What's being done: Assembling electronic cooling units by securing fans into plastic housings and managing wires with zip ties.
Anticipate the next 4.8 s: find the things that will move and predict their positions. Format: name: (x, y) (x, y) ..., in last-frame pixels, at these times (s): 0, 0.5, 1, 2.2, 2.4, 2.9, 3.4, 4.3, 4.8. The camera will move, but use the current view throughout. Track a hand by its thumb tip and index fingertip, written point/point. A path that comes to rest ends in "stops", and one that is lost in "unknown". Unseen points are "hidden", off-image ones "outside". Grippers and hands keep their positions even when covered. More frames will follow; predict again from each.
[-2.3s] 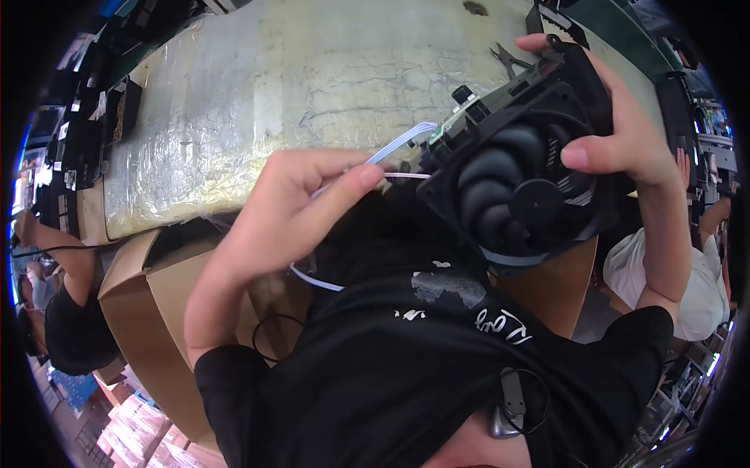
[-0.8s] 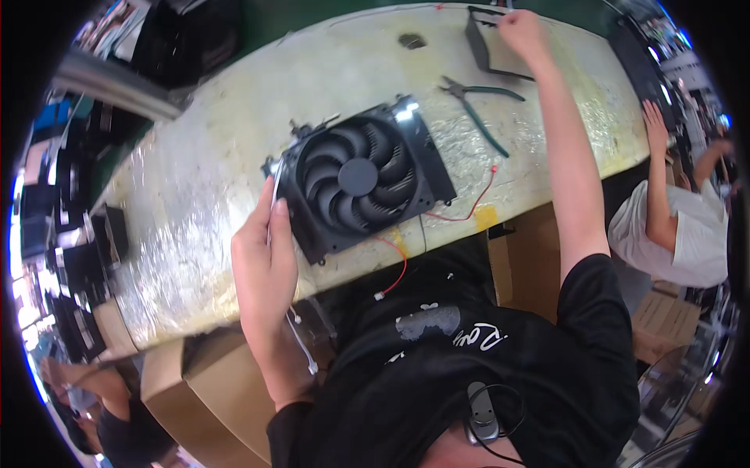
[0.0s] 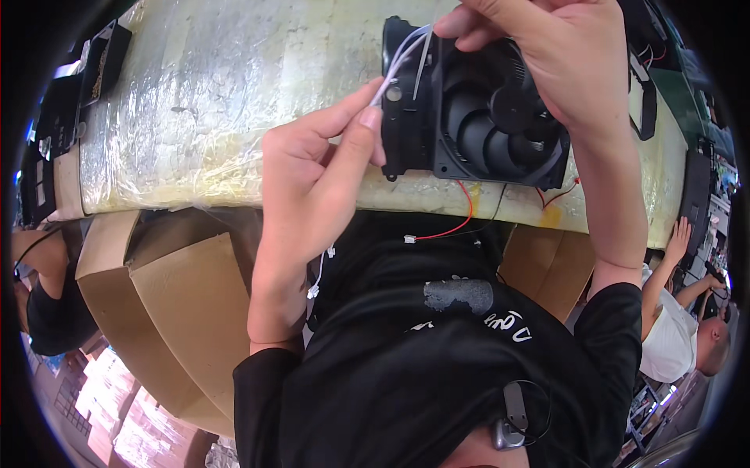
black cooling fan assembly with wires: (480, 105) (478, 112) (465, 133) (463, 138) (464, 139) (470, 135) (468, 129) stops
white zip tie: (422, 64) (416, 76) (402, 136) (402, 128) (402, 126) (415, 96) (423, 101) stops
left hand: (370, 115)/(380, 86) (380, 121)/(392, 91) (371, 145)/(402, 110) (389, 139)/(400, 105) (392, 143)/(406, 103) (394, 107)/(414, 110) (405, 119)/(397, 83) (406, 118)/(397, 87) (409, 115)/(401, 78)
right hand: outside outside/(418, 1) (444, 87)/(445, 85) (441, 90)/(457, 91) (440, 88)/(457, 93) (451, 86)/(438, 82) (446, 87)/(436, 86) (448, 86)/(434, 84) (443, 83)/(441, 83)

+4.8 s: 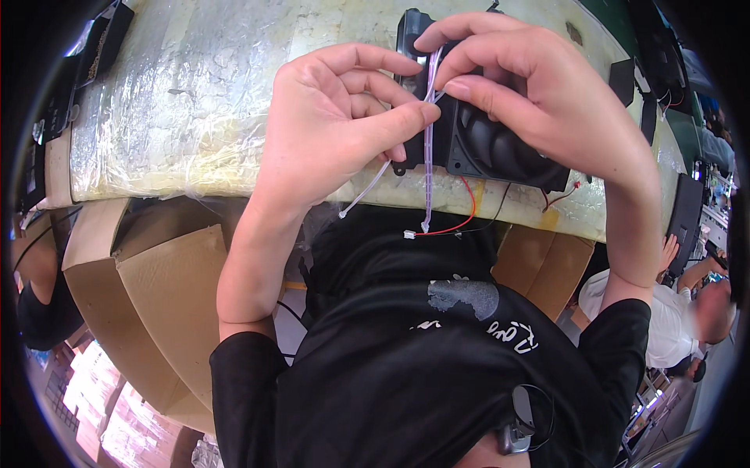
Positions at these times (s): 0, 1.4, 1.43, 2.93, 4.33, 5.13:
black cooling fan assembly with wires: (483, 126) (485, 130) (486, 131) (476, 118) (491, 71) (509, 81)
white zip tie: (438, 98) (445, 101) (445, 101) (447, 104) (441, 98) (388, 97)
left hand: (423, 109)/(415, 72) (438, 115)/(422, 68) (437, 116)/(422, 69) (425, 111)/(431, 99) (420, 122)/(436, 101) (374, 108)/(393, 91)
right hand: (464, 80)/(460, 79) (460, 87)/(464, 89) (459, 88)/(465, 89) (471, 101)/(475, 91) (462, 114)/(463, 104) (422, 114)/(432, 116)

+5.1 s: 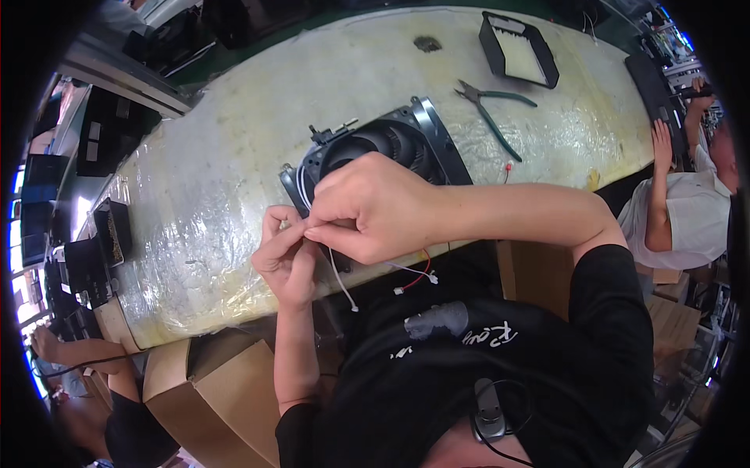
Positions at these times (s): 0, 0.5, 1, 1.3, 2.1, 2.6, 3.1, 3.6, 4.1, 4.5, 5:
black cooling fan assembly with wires: (375, 158) (378, 168) (375, 161) (384, 182) (379, 172) (381, 171) (379, 169) (385, 169) (385, 169) (381, 162) (412, 154)
green-handled cutters: (490, 108) (490, 108) (490, 108) (490, 108) (381, 214) (373, 219) (368, 221) (367, 222) (505, 134) stops
white zip tie: (306, 227) (320, 241) (312, 231) (330, 223) (341, 207) (340, 203) (335, 200) (336, 201) (338, 201) hidden hidden
left hand: (311, 231)/(312, 216) (326, 245)/(325, 229) (323, 231)/(320, 220) (326, 235)/(322, 223) (306, 227)/(306, 221) (308, 225)/(309, 221) (304, 224)/(307, 219) (293, 223)/(297, 215) (297, 304)/(296, 302) (329, 362)/(315, 358) outside
right hand: (323, 232)/(329, 228) (329, 252)/(344, 246) (329, 239)/(348, 233) (469, 110)/(469, 97) (465, 209)/(377, 182) (444, 215)/(370, 191) (436, 220)/(369, 193) (425, 218)/(378, 198) (487, 150)/(496, 108) (369, 220)/(356, 191) (426, 217)/(404, 193)

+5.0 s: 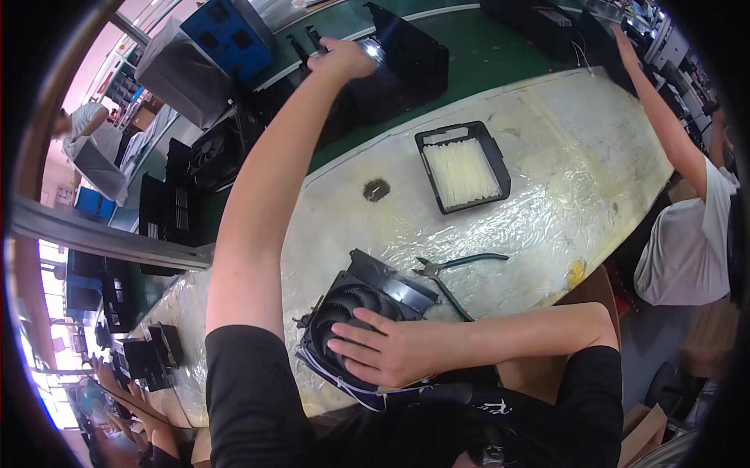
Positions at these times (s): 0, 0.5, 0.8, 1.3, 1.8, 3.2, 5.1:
black cooling fan assembly with wires: (361, 314) (362, 329) (373, 318) (360, 343) (499, 290) (344, 327) outside
black plastic housing: (396, 68) (366, 69) (404, 54) (266, 133) (271, 345) (275, 318) (483, 28)
left hand: (367, 59)/(343, 57) (324, 55)/(325, 59) (368, 56)/(373, 61) (122, 122)/(146, 94) (278, 389)/(257, 359) (249, 375)/(248, 349) outside/(368, 5)
right hand: (376, 369)/(354, 354) (379, 387)/(353, 378) (384, 382)/(358, 372) (414, 377)/(388, 348) (568, 309)/(507, 277) (368, 324)/(336, 307) outside

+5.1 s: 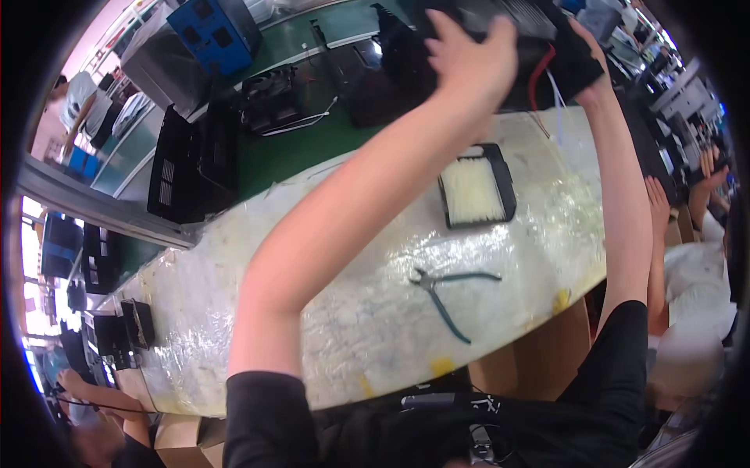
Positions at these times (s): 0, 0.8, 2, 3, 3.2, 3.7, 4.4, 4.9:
black cooling fan assembly with wires: (521, 29) (486, 57) (486, 57) hidden hidden hidden hidden hidden
black cooling fan assembly with wires: (272, 99) (272, 99) (272, 99) (307, 70) (314, 277) (419, 407) (360, 323) (365, 328)
black plastic housing: (527, 61) (466, 68) (466, 68) (466, 68) hidden hidden hidden hidden
black plastic housing: (375, 73) (375, 73) (195, 360) (183, 347) stops
left hand: (473, 5)/(429, 13) (371, 54)/(359, 73) (180, 443)/(173, 404) (281, 463)/(188, 441) (346, 372)/(168, 292) (374, 428)/(351, 348) (310, 346)/(305, 328) (301, 357)/(292, 337)
right hand: (547, 8)/(522, 3) (558, 45)/(556, 44) (318, 51)/(318, 56) (377, 21)/(357, 24) (444, 134)/(394, 123) (514, 351)/(494, 288) (355, 405)/(362, 361) (467, 174)/(477, 164)

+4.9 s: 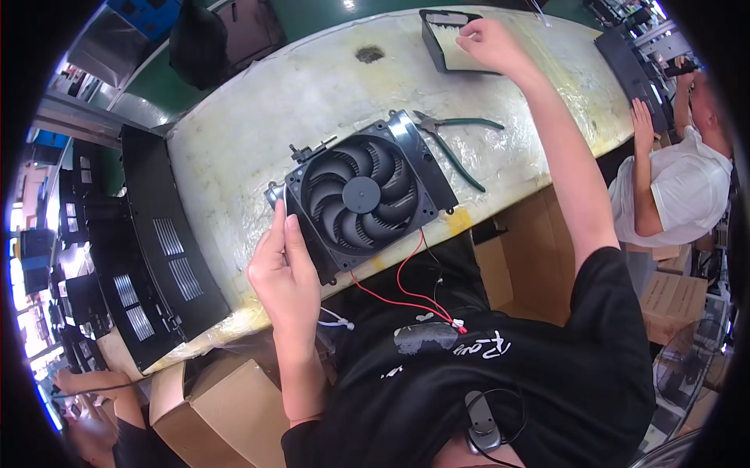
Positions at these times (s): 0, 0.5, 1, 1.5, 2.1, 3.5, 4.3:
black cooling fan assembly with wires: (361, 195) (363, 195) (360, 199) (333, 218) (351, 208) (355, 227) (346, 233)
white zip tie: hidden (448, 24) (386, 74) (265, 220) (304, 200) (316, 245) (306, 228)
left hand: (292, 221)/(279, 202) (294, 225)/(287, 206) (300, 240)/(308, 229) (261, 220)/(287, 202) (289, 239)/(297, 214) (329, 268)/(321, 241) (313, 247)/(317, 234)
right hand: (456, 44)/(464, 40) (448, 27)/(457, 32) (369, 32)/(366, 43) (321, 225)/(281, 189) (297, 142)/(292, 138) (306, 218)/(295, 215) (316, 217)/(302, 216)

